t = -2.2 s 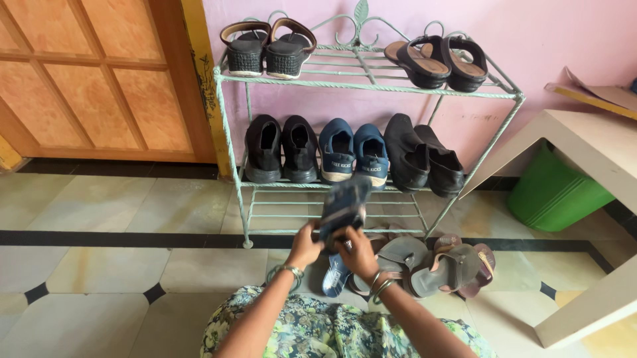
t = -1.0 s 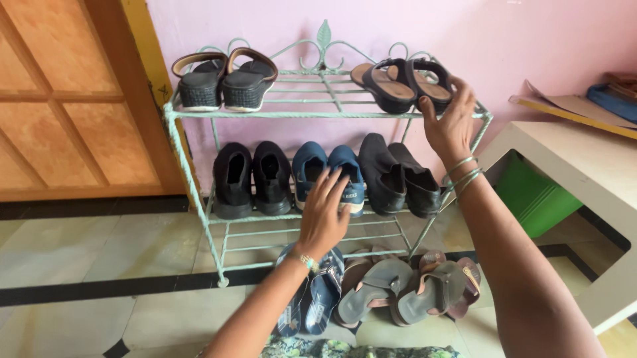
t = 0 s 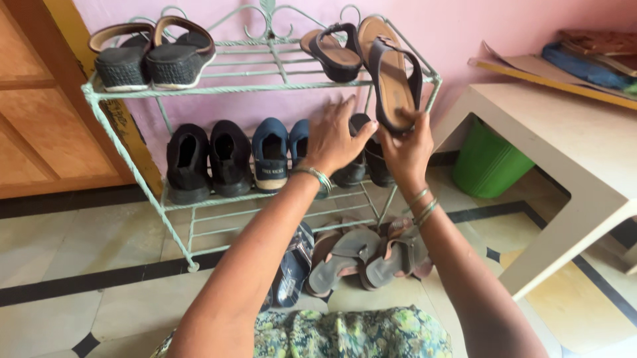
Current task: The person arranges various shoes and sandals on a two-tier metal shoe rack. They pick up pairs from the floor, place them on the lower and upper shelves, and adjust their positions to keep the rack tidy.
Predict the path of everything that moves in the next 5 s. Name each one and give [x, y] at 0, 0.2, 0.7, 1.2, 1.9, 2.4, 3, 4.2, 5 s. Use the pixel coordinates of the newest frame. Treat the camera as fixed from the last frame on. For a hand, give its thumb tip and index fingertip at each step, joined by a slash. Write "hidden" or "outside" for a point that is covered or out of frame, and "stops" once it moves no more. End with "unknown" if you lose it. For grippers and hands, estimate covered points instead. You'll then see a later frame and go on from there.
tan sandal with black straps: [390, 77] [402, 123] [459, 259] [464, 281] [441, 280] [441, 280] [441, 280] hidden hidden
tan sandal with black straps: [332, 53] [332, 53] [332, 53] [332, 53] [337, 51] [344, 63] [446, 261] [438, 246] [438, 246]
black wedge sandal with brown straps: [122, 57] [122, 57] [122, 57] [122, 57] [122, 57] [122, 57] [122, 57] [122, 57] [135, 52]
left hand: [373, 129]/[350, 98] [394, 174]/[383, 150] [433, 272]/[429, 252] [398, 224]/[402, 212] [344, 101]/[321, 39] [350, 123]/[354, 67] [412, 291]/[426, 268] [161, 95]/[130, 48] [169, 76]/[135, 51]
right hand: [378, 127]/[403, 116] [396, 185]/[407, 177] [451, 286]/[457, 277] [454, 281]/[474, 270] [359, 53]/[365, 62] [375, 77]/[379, 69] [433, 295]/[431, 288] [269, 147]/[268, 118] [185, 101]/[197, 36]

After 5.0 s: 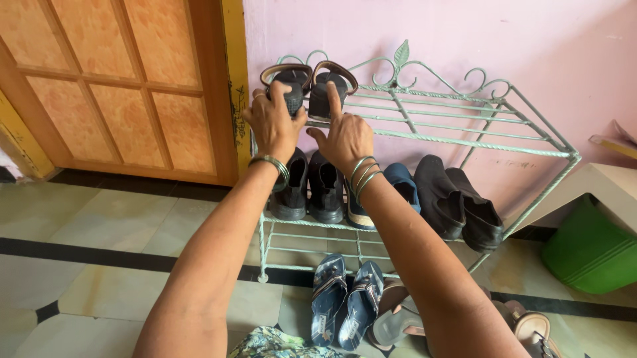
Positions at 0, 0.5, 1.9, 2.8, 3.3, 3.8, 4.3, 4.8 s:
black wedge sandal with brown straps: [287, 87] [212, 158] [190, 287] stops
black wedge sandal with brown straps: [329, 92] [329, 92] [317, 84] [210, 268] [215, 282] stops
blue sneaker with cream sole: [358, 211] [358, 211] [358, 211] [358, 211] [358, 211] [358, 211] [356, 192] [368, 202]
left hand: [302, 109]/[285, 86] [246, 214]/[217, 209] [328, 113]/[314, 82] [234, 284]/[212, 281] [274, 237]/[271, 233] [339, 232]/[341, 219] [351, 239]/[352, 226] [374, 268]/[344, 233]
right hand: [311, 132]/[338, 80] [243, 217]/[250, 188] [334, 113]/[331, 89] [306, 163]/[314, 118] [319, 168]/[316, 123] [368, 225]/[369, 193] [371, 211]/[369, 203] [375, 222]/[373, 212]

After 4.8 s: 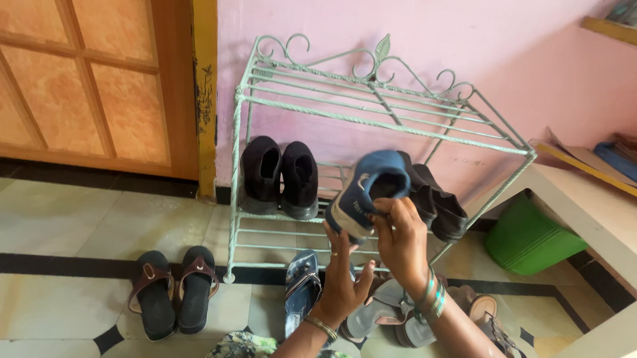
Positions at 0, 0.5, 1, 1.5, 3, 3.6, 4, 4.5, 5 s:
blue sneaker with cream sole: [368, 195] [465, 139] [305, 71] [294, 70] [293, 70] [293, 70] [293, 70] [301, 67] [300, 70]
blue sneaker with cream sole: [390, 189] [390, 189] [390, 189] [390, 189] [409, 211] [382, 105] [351, 89] [350, 84] [344, 82]
left hand: [371, 262]/[342, 227] [359, 194]/[321, 179] [309, 113]/[271, 92] [302, 109]/[266, 88] [311, 136]/[318, 105] [312, 144]/[320, 111] [308, 173]/[317, 120] [303, 116]/[300, 68] [313, 121]/[296, 76]
right hand: [378, 216]/[377, 205] [366, 174]/[359, 165] [309, 99]/[304, 47] [332, 123]/[328, 80] [444, 230]/[443, 203] [397, 124]/[410, 107] [354, 89]/[360, 70] [333, 131]/[364, 70] [325, 125]/[356, 70]

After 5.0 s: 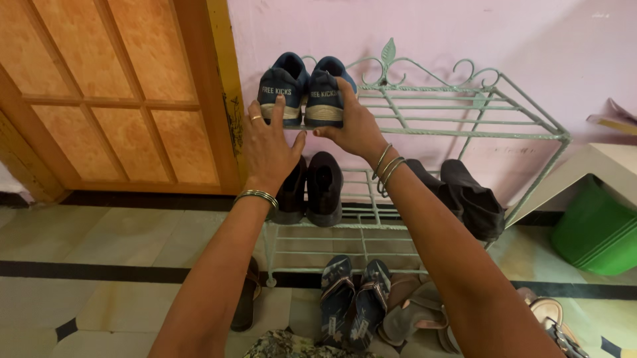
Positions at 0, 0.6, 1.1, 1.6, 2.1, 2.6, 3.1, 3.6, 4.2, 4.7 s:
black leather loafer: [423, 177] [423, 177] [432, 198] [446, 218] [501, 230] [382, 109] [381, 102] [385, 101] stops
black leather loafer: [472, 199] [472, 199] [472, 199] [472, 199] [472, 199] [472, 199] [472, 199] [472, 199] [477, 199] [503, 235]
left hand: [302, 134]/[278, 96] [283, 150]/[279, 96] [344, 163]/[359, 124] [348, 147]/[353, 116] [346, 150]/[351, 120] [353, 150]/[358, 124] [353, 154]/[358, 122] [389, 151]/[354, 125] [400, 143]/[392, 92] [396, 142]/[389, 92]
right hand: [315, 135]/[338, 79] [365, 163]/[364, 118] [437, 217]/[439, 186] [446, 250]/[452, 216] [536, 317]/[565, 243] [388, 147]/[395, 100] [388, 132]/[399, 86] [427, 154]/[429, 109] [482, 243]/[490, 214] [510, 274]/[528, 241]

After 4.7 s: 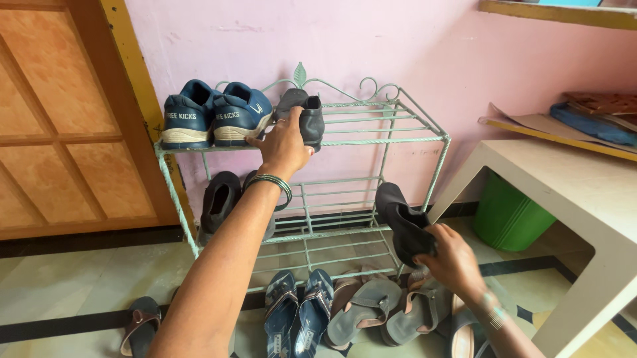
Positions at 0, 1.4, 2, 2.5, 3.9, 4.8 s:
black leather loafer: [302, 117] [347, 107] [367, 100] [361, 109] stops
black leather loafer: [405, 224] [401, 103] stops
black slip-on sneaker: [255, 187] [255, 187] [255, 187] [255, 187] [238, 203] [304, 155]
left hand: [311, 153]/[298, 110] [351, 150]/[352, 115] [382, 139]/[381, 103] [354, 175]/[356, 136] [255, 257]/[236, 240] [317, 230]/[294, 208]
right hand: [417, 257]/[426, 227] [414, 137]/[420, 106] [413, 137]/[417, 106] [398, 170]/[408, 122] [250, 230]/[253, 208] [310, 212]/[306, 197]

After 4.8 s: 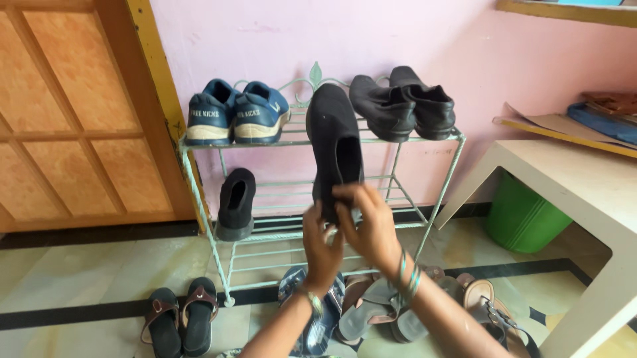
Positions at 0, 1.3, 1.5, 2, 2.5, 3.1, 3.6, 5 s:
black slip-on sneaker: [335, 151] [336, 107] stops
black slip-on sneaker: [236, 204] [236, 204] [236, 204] [236, 204] [268, 217] [266, 223] [320, 190] [305, 105]
left hand: [342, 227]/[320, 205] [334, 185]/[315, 168] [281, 232]/[263, 219] [265, 262]/[235, 244] [278, 264]/[259, 250] [299, 296]/[272, 302] [347, 282]/[311, 284] [320, 174]/[303, 154]
right hand: [341, 206]/[339, 191] [374, 182]/[375, 137] [362, 185]/[373, 143] [236, 218]/[240, 204] [254, 226]/[254, 219] [282, 285]/[267, 274] [335, 256]/[326, 246] [358, 187]/[374, 159]

